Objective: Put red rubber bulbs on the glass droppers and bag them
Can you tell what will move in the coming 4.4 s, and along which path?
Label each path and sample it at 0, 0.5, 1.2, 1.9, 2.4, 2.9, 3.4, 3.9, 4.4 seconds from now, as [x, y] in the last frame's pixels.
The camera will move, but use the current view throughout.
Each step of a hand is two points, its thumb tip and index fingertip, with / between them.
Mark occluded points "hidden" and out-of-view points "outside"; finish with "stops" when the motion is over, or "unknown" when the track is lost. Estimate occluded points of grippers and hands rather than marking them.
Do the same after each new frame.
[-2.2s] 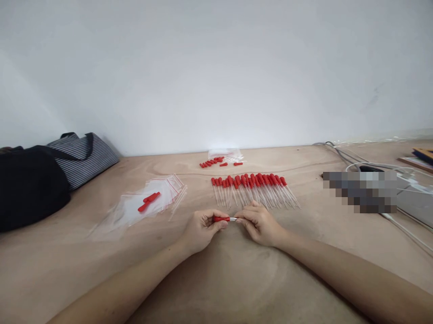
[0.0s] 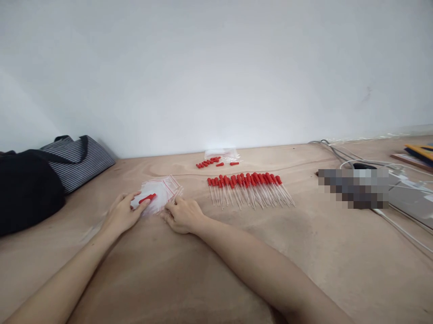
red rubber bulb: [152, 197] [160, 197] [193, 194] [217, 215] [209, 216] [210, 213] [210, 214] [212, 221] [213, 222]
red rubber bulb: [144, 201] [152, 198] [189, 200] [195, 199] stops
glass dropper tube: [172, 204] [201, 200] [238, 212] [235, 214] [231, 219] [231, 215] [231, 216] [233, 220] [233, 222]
left hand: [149, 199]/[142, 195] [158, 198]/[155, 198] [192, 196]/[190, 198] [220, 218]/[220, 217] [222, 218]/[219, 214] [220, 215]/[221, 210] [222, 216]/[221, 208] [226, 225]/[224, 216] [227, 225]/[227, 216]
right hand: [161, 215]/[168, 210] [204, 216]/[202, 210] [249, 218]/[242, 211] [242, 218]/[237, 218] [238, 222]/[233, 224] [237, 219]/[232, 220] [236, 222]/[230, 222] [238, 223]/[230, 224] [236, 221]/[227, 223]

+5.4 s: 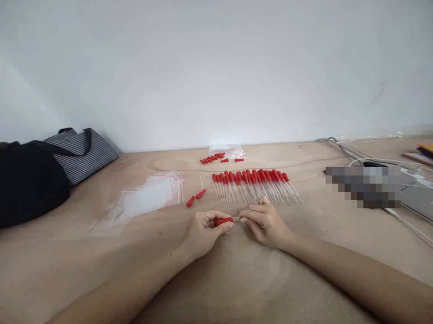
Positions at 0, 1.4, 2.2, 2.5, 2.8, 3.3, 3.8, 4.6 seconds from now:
red rubber bulb: [201, 193] [201, 193] [211, 199] [216, 203] [222, 207] [219, 206] [217, 208] [217, 213]
glass dropper tube: [202, 184] [202, 184] [203, 191] [202, 191] [219, 229] [239, 206] [234, 209] [236, 215]
left hand: [234, 226]/[232, 223] [204, 193]/[197, 194] [209, 173]/[207, 172] [209, 173]/[207, 173] [226, 209]/[214, 210] [226, 212]/[219, 204] [224, 214]/[222, 207] [224, 217]/[224, 211]
right hand: [244, 219]/[239, 222] [244, 215]/[239, 214] [244, 217]/[240, 215] [244, 216]/[240, 217] [232, 216]/[229, 219] [238, 210]/[233, 205] [238, 212]/[230, 215] [239, 219]/[235, 224]

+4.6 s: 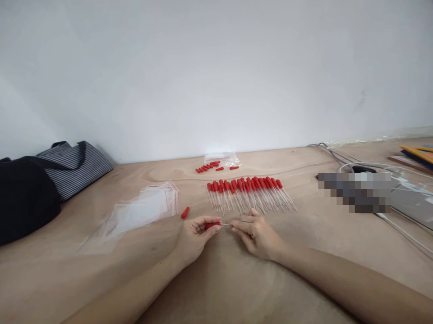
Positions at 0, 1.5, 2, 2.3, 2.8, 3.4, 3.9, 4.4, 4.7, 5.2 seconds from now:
red rubber bulb: [213, 224] [214, 214] [228, 180] [231, 181] hidden hidden hidden hidden hidden hidden
red rubber bulb: [185, 212] [185, 212] [185, 212] [185, 212] [185, 212] [185, 212] [185, 212] [193, 213] [220, 214] [216, 216]
glass dropper tube: [231, 226] [229, 221] [232, 195] [234, 196] hidden hidden hidden hidden hidden hidden
glass dropper tube: hidden hidden hidden hidden [205, 197] [203, 187] [244, 221] [237, 210] [236, 212] [231, 217]
left hand: [220, 228]/[220, 221] [224, 219]/[217, 210] [233, 188]/[228, 175] [235, 188]/[231, 177] [195, 199]/[189, 203] [205, 193]/[203, 203] [225, 226]/[226, 223] [198, 212]/[197, 215] [224, 217]/[221, 217] [222, 217]/[222, 216]
right hand: [235, 229]/[232, 235] [233, 224]/[230, 233] [240, 216]/[235, 213] [240, 217]/[235, 215] [239, 218]/[234, 219] [240, 216]/[233, 216] [242, 207]/[240, 216] [241, 213]/[233, 211] [239, 214]/[232, 213] [235, 221]/[228, 222]

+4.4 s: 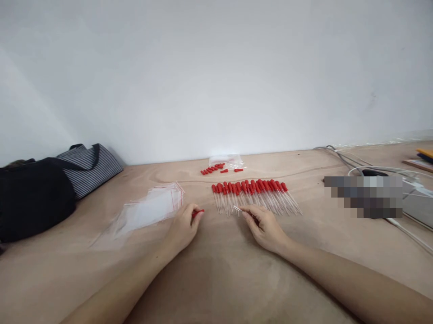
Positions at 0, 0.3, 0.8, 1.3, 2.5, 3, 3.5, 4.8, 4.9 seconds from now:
red rubber bulb: [198, 213] [224, 215] [220, 217] [221, 226] [220, 222] [196, 192] [211, 186] stops
glass dropper tube: [241, 212] [240, 213] [235, 219] [238, 226] [239, 220] [215, 204] stops
clear zip bag: hidden hidden hidden hidden hidden hidden [163, 205] [181, 211] [186, 214]
left hand: [202, 213]/[202, 216] [228, 218]/[225, 218] [227, 218]/[226, 217] [231, 228]/[230, 227] [230, 227]/[228, 220] [204, 194]/[200, 187] [218, 191]/[211, 180] [158, 242]/[168, 240] unknown
right hand: [245, 215]/[237, 213] [243, 216]/[236, 215] [239, 223]/[232, 224] [242, 227]/[231, 226] [242, 221]/[236, 223] [240, 224]/[234, 219] [244, 220]/[236, 217] [250, 223]/[244, 223] [251, 224]/[245, 224]

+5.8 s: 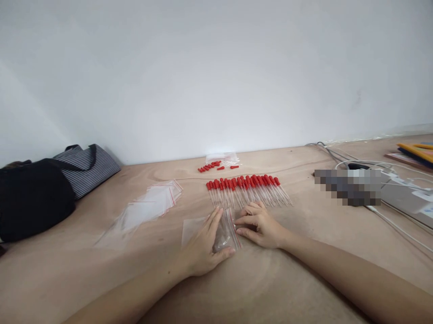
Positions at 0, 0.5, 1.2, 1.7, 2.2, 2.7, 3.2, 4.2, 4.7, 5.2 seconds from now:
clear zip bag: [211, 232] [215, 229] [218, 228] [216, 228] [217, 227] [216, 227] [216, 227] [219, 229] stops
glass dropper with red bulb: hidden hidden hidden [255, 188] [252, 186] [260, 184] [252, 206] [222, 236] stops
left hand: [231, 252]/[223, 210] [235, 245]/[232, 209] [229, 245]/[227, 211] [227, 235]/[225, 214] [227, 236]/[225, 214] [227, 237]/[225, 210] [227, 237]/[225, 210] [233, 241]/[234, 214] [221, 248]/[228, 227] [220, 248]/[226, 226]
right hand: [238, 233]/[235, 228] [240, 234]/[239, 234] [243, 242]/[230, 244] [251, 183]/[253, 181] [245, 180]/[249, 179] [256, 169]/[260, 172] [261, 189]/[265, 195] [237, 235]/[238, 233] [235, 237]/[236, 238] [250, 194]/[249, 196]

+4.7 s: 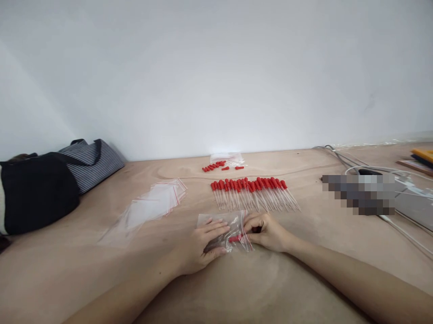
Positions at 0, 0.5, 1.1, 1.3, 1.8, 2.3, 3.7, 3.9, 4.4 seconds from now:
glass dropper with red bulb: hidden [258, 190] [258, 189] [262, 189] [265, 209] [234, 233] [226, 234] stops
glass dropper with red bulb: hidden hidden hidden hidden [254, 194] [254, 194] [253, 187] [263, 186] [264, 208]
right hand: [241, 241]/[242, 241] [256, 196]/[255, 198] [251, 185]/[252, 184] [259, 179]/[260, 177] [272, 199]/[272, 197] [247, 228]/[242, 229] [253, 187]/[260, 195] [260, 193]/[262, 189] [263, 206]/[262, 206]

